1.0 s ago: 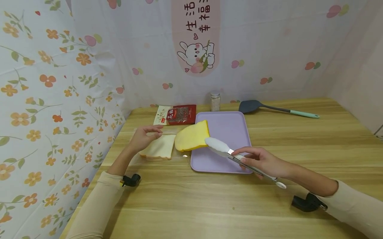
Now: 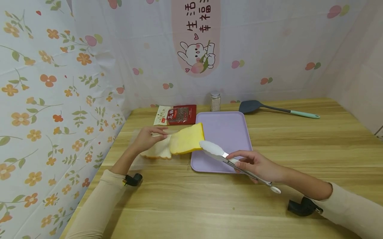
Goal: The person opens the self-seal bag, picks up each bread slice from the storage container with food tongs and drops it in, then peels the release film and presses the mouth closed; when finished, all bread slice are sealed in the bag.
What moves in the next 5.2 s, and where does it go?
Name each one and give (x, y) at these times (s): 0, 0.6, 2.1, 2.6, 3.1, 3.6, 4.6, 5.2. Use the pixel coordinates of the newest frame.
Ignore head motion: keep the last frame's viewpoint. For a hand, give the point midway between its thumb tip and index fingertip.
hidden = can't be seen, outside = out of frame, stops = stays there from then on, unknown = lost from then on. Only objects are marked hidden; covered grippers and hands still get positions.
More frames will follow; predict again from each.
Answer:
white-tipped metal food tongs: (236, 165) (228, 170) (223, 164) (227, 165) (220, 167) (216, 164) (206, 161) (201, 160)
yellow bread slice: (187, 139) (181, 144) (176, 141) (177, 144) (173, 145) (169, 143) (162, 144) (158, 144)
right hand: (234, 162) (223, 165) (219, 159) (221, 158) (216, 162) (212, 160) (201, 157) (196, 156)

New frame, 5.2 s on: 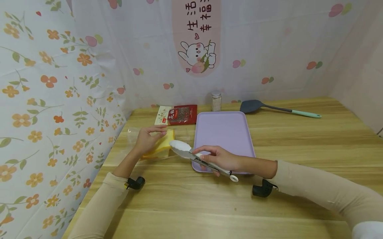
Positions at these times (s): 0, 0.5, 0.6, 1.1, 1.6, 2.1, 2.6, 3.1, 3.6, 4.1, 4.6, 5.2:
white-tipped metal food tongs: (202, 160) (201, 163) (201, 163) (208, 164) (222, 163) (244, 152) (269, 142) (281, 136) (288, 133) (283, 137) stops
right hand: (197, 156) (197, 160) (197, 160) (203, 159) (216, 157) (244, 147) (270, 136) (278, 134) (285, 132) (284, 135) (286, 135) (232, 147)

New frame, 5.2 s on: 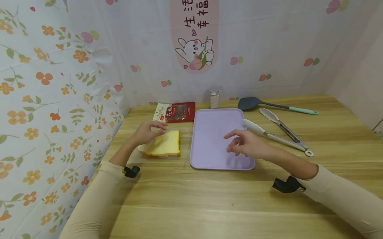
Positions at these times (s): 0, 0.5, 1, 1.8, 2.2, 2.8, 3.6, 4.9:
white bread slice: (143, 148) (143, 148) (148, 142) (147, 142) (148, 142) hidden hidden hidden
left hand: (167, 131) (173, 126) (178, 128) (176, 128) (179, 130) (186, 128) stops
right hand: (229, 144) (192, 165) (179, 171) (179, 172) (179, 174) (192, 160) (198, 131) (191, 131)

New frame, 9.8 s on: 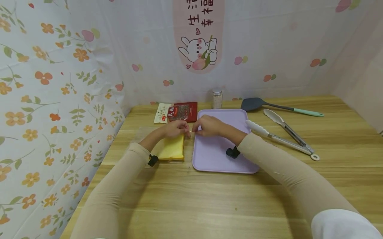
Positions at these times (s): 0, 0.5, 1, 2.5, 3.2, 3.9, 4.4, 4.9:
thin release film strip: hidden hidden hidden (190, 143) (193, 149) (198, 148) (205, 157) (215, 175)
left hand: (190, 132) (189, 132) (189, 129) (186, 129) (184, 128) (182, 127) stops
right hand: (197, 134) (197, 133) (199, 131) (203, 134) (205, 141) (211, 147) (222, 158) (249, 189)

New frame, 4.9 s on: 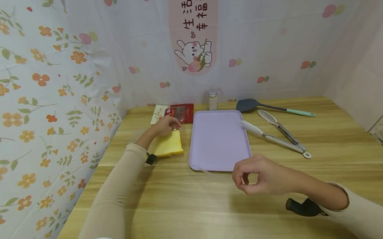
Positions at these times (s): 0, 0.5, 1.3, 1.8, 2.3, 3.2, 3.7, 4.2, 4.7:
yellow bread slice: (168, 143) (168, 143) (168, 143) (168, 143) (168, 143) (168, 143) (167, 143) (172, 144) (188, 138)
white bread slice: hidden hidden hidden hidden hidden hidden hidden (156, 156) (176, 153)
clear self-seal plastic bag: (163, 145) (163, 146) (163, 145) (163, 146) (164, 146) (163, 145) (163, 145) (167, 148) (182, 148)
thin release film strip: (210, 173) (238, 168) hidden hidden hidden hidden hidden hidden hidden
left hand: (177, 128) (178, 128) (180, 129) (180, 129) (177, 129) (175, 128) (176, 127) (173, 124) (173, 117)
right hand: (242, 186) (270, 164) (329, 154) (319, 149) (247, 151) (183, 163) (177, 164) (196, 155) (213, 137)

